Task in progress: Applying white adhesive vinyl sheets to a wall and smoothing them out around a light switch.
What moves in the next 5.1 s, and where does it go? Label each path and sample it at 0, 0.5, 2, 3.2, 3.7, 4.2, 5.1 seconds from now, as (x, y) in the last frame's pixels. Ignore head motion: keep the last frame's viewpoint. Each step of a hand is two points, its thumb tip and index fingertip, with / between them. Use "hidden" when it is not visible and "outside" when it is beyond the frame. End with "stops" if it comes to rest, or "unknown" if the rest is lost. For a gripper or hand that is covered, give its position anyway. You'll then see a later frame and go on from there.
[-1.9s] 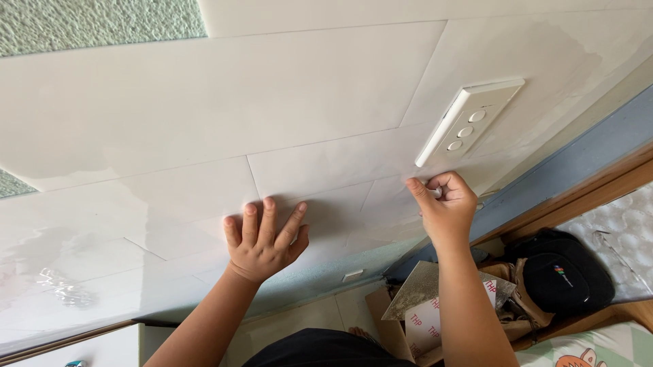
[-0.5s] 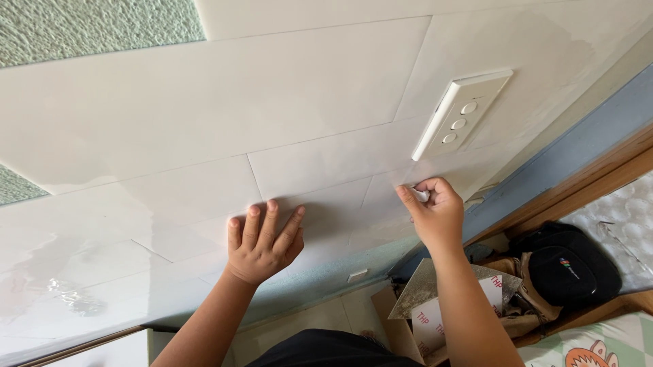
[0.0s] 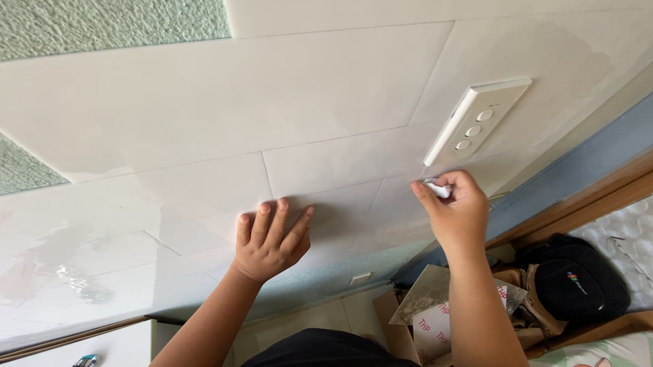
small crumpled white wad: (439, 189) (449, 183) (469, 164) (420, 210) (433, 208) (411, 222) (319, 255)
left hand: (306, 230)/(312, 211) (305, 230)/(310, 211) (339, 206)/(322, 177) (320, 225)/(320, 204) (322, 222)/(323, 202) (249, 274)/(222, 260) (165, 324)/(151, 307)
right hand: (415, 181)/(436, 189) (422, 176)/(446, 182) (448, 163)/(467, 163) (420, 215)/(420, 209) (429, 211)/(432, 209) (413, 228)/(410, 225) (328, 257)/(322, 256)

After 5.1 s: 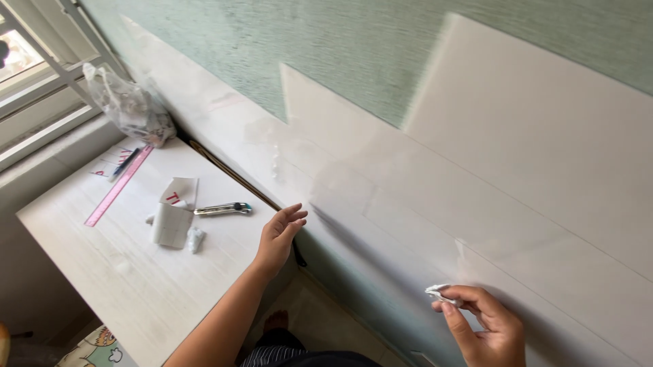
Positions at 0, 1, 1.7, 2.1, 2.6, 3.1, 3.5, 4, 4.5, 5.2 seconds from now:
small crumpled white wad: (440, 294) (238, 219) stops
white backing paper with red letters: (173, 215) (173, 215) (193, 194) (157, 203) (185, 222) (174, 190) (181, 196) (177, 199) (183, 196) (183, 174)
left hand: (299, 222)/(300, 204) (185, 243)/(182, 233) (200, 225)/(194, 202) (180, 213)/(172, 216) (204, 231)/(206, 237) (163, 204)/(207, 197) (146, 209)/(194, 200) (186, 204)/(197, 199) (218, 209)/(220, 199) (181, 174)/(215, 190)
right hand: (445, 303)/(440, 297) (248, 232)/(250, 225) (252, 237)/(250, 235) (237, 239)/(234, 223) (214, 251)/(208, 217) (204, 230)/(191, 207) (213, 197)/(210, 184) (207, 217)/(190, 212) (193, 217)/(206, 212) (182, 178)/(190, 161)

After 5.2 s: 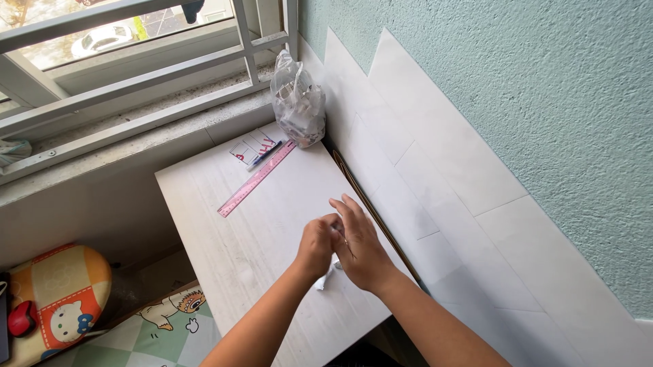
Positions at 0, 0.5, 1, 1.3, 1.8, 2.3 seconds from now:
left hand: (316, 211)/(342, 236) (280, 117)/(284, 117) (291, 93)/(290, 79) (298, 83)/(294, 82) (304, 79)/(293, 78) (308, 185)/(310, 172)
right hand: (330, 232)/(332, 202) (358, 212)/(359, 189) (356, 205)/(354, 190) (358, 207)/(354, 198) (367, 213)/(361, 206) (389, 217)/(383, 205)

